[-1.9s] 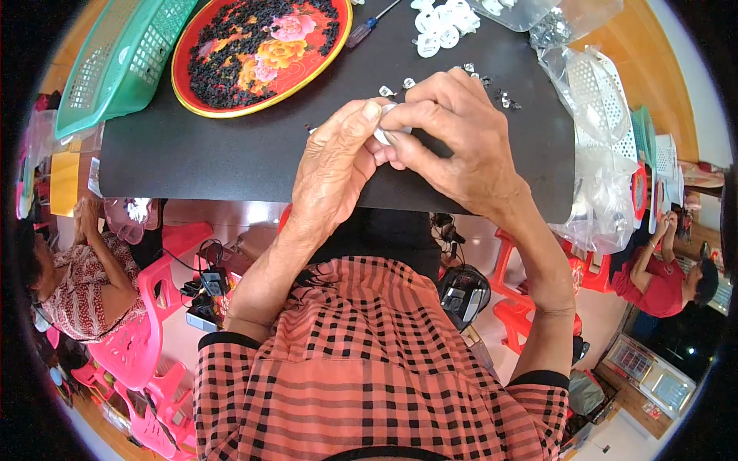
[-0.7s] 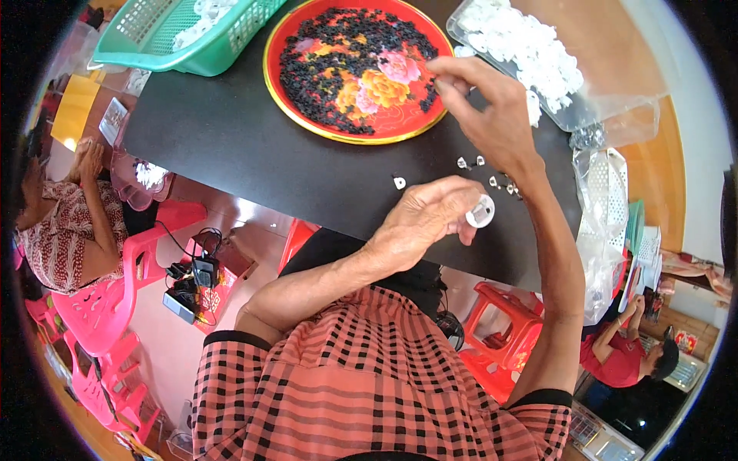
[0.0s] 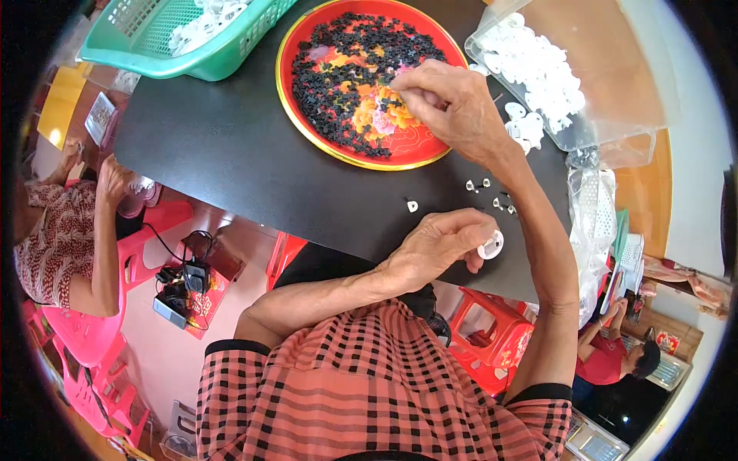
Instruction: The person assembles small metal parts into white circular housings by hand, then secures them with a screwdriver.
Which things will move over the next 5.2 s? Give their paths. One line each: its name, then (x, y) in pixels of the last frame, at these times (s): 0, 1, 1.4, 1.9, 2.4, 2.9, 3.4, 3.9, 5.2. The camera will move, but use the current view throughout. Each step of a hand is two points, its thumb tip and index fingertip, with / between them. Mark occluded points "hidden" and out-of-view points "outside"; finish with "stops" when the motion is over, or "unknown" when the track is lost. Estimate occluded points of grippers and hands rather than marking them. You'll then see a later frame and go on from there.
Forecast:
white circular housing: (491, 244) (485, 233) (478, 221) (479, 215) (479, 214) (476, 218) (476, 218) (473, 215) (470, 206)
small black insert piece: hidden (433, 117) (497, 218) (488, 213) (491, 215) (487, 213) (485, 211) (485, 209) hidden
left hand: (487, 225)/(495, 238) (474, 217)/(489, 217) (466, 200)/(483, 204) (471, 209)/(481, 199) (469, 203)/(481, 199) (470, 203)/(482, 199) (476, 205)/(483, 196) (477, 203)/(480, 193) (459, 181)/(478, 204)
right hand: (411, 94)/(405, 86) (447, 122)/(450, 116) (507, 226)/(511, 219) (499, 222)/(501, 215) (501, 227)/(503, 217) (499, 221)/(504, 215) (497, 220)/(502, 216) (495, 218)/(503, 217) (477, 225)/(486, 204)

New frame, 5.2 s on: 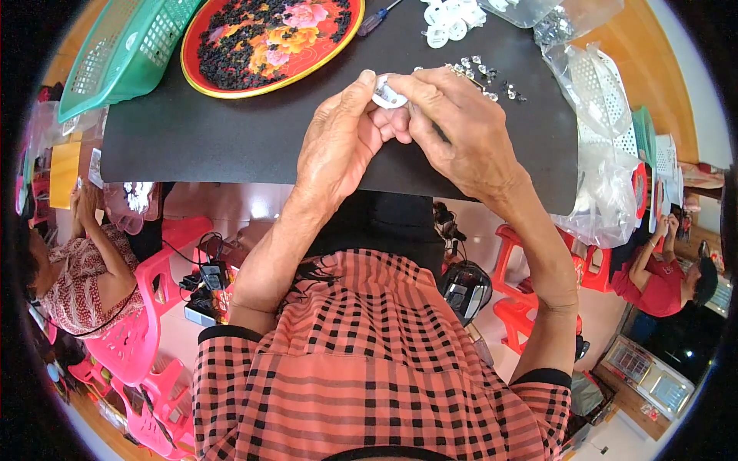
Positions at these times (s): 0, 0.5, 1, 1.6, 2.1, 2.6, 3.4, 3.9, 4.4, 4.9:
white circular housing: (389, 93) (398, 100) (407, 104) (414, 101) (420, 92) (425, 93) (431, 106) (397, 86) (394, 89) (403, 102)
small black insert piece: hidden hidden (408, 98) hidden hidden hidden hidden (395, 83) (398, 90) (402, 97)
left hand: (361, 72)/(403, 90) (376, 83)/(409, 83) (385, 83)/(419, 91) (397, 81)/(426, 95) (403, 75)/(431, 86) (405, 75)/(429, 95) (422, 90)/(439, 115) (377, 77)/(407, 74) (374, 77)/(406, 77) (383, 92)/(413, 88)
right hand: (412, 114)/(401, 82) (412, 120)/(402, 87) (435, 123)/(422, 89) (423, 85)/(430, 89) (429, 82)/(435, 88) (434, 78)/(434, 76) (432, 88)/(446, 98) (421, 76)/(409, 73) (413, 87)/(405, 77) (431, 80)/(423, 70)

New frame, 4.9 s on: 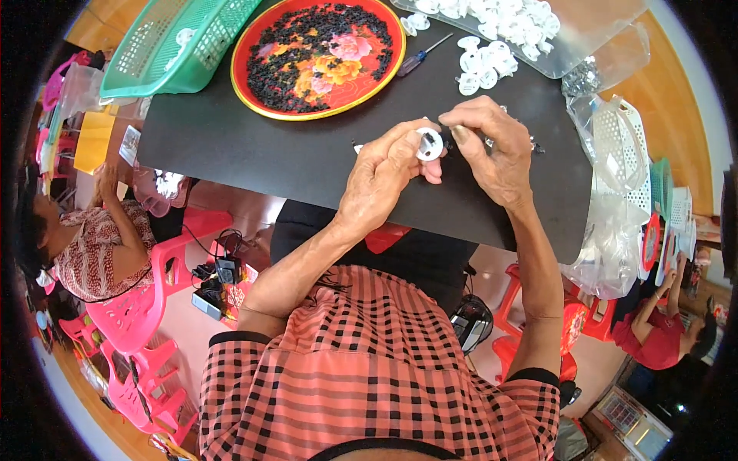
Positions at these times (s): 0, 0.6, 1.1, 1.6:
right hand: (455, 127)/(449, 118) (445, 137)/(438, 124) (446, 139)/(442, 127) (432, 161)/(436, 134)

